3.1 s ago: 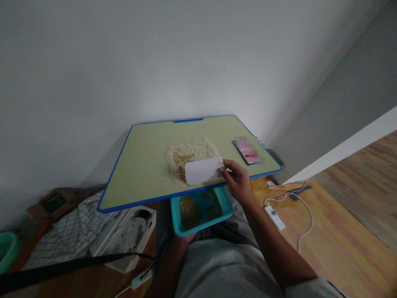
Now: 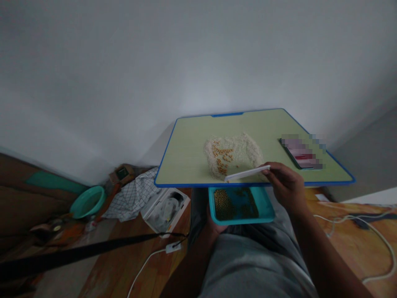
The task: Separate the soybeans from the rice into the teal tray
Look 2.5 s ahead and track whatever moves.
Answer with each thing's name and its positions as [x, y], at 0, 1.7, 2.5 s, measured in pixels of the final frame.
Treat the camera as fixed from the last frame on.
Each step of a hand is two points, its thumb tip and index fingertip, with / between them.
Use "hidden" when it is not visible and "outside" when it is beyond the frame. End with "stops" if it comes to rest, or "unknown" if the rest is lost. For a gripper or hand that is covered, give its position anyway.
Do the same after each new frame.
white plastic scraper card: [247, 173] [256, 170] [264, 169]
right hand: [263, 171]/[260, 171] [271, 174]/[272, 170] [279, 178]/[281, 174]

